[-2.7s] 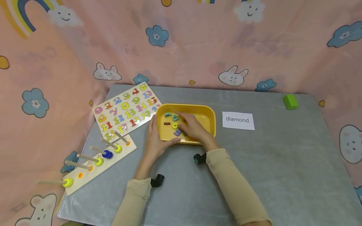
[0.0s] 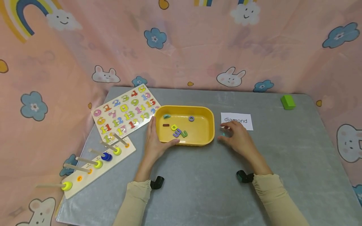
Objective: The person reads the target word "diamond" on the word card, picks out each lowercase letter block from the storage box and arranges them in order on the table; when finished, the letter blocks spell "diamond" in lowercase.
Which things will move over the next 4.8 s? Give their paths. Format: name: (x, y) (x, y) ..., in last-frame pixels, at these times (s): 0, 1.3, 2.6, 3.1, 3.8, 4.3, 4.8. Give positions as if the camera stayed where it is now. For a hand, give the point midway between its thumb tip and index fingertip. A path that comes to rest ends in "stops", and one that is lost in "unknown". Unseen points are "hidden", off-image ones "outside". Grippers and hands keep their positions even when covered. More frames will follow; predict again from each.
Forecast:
dark red letter i: (166, 125) (166, 125) (190, 124) (223, 131) (228, 135) hidden hidden
right hand: (224, 132) (173, 127) (193, 124) (223, 131) (231, 135) (231, 132) (202, 122)

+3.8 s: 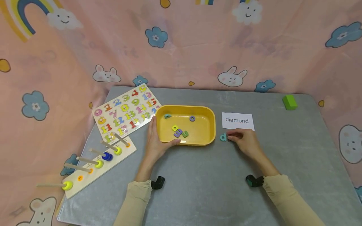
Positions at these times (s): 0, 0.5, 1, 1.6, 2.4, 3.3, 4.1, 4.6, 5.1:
yellow letter a: (175, 128) (175, 128) (175, 128) (175, 128) (180, 125) (230, 126) (234, 137) stops
right hand: (232, 135) (232, 132) (203, 122) (178, 127) (184, 125) (235, 124) (240, 135) (239, 132) (210, 127)

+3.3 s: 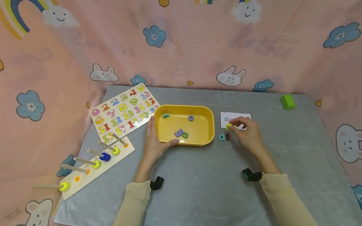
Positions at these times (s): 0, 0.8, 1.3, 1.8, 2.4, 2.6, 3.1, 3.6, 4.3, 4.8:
yellow letter a: (229, 126) (233, 137) stops
purple letter m: (179, 133) (179, 133) (179, 133) (179, 133) (179, 133) (179, 133) (179, 132) (180, 128) (206, 125) (244, 132)
right hand: (234, 124) (238, 135) (238, 132) (209, 127) (183, 132) (182, 132) (183, 133) (183, 129) (207, 125) (246, 131)

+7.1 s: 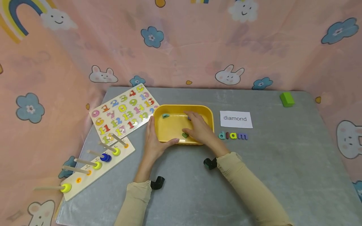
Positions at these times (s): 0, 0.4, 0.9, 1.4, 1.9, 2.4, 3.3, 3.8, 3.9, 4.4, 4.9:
lavender letter o: (189, 118) (191, 119) (190, 122) (198, 123) (243, 130) (253, 137) stops
right hand: (189, 120) (193, 120) (193, 122) (200, 123) (244, 130) (256, 137) (251, 132) (217, 130) (210, 130) (192, 132) (189, 134)

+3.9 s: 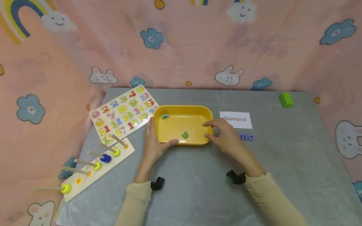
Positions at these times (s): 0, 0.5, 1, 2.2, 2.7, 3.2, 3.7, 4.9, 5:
green letter n: (185, 135) (185, 135) (185, 135) (182, 131) (206, 119) (257, 128) (260, 136) stops
right hand: (209, 131) (192, 132) (188, 134) (187, 130) (209, 118) (260, 128) (264, 136) (258, 123) (246, 119)

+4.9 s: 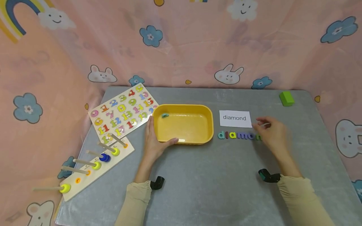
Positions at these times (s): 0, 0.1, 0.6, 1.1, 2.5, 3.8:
teal letter d: (165, 116) (165, 116) (165, 116) (164, 116) (209, 131) (267, 136)
right hand: (258, 122) (246, 118) (187, 121) (171, 122) (210, 132) (273, 135)

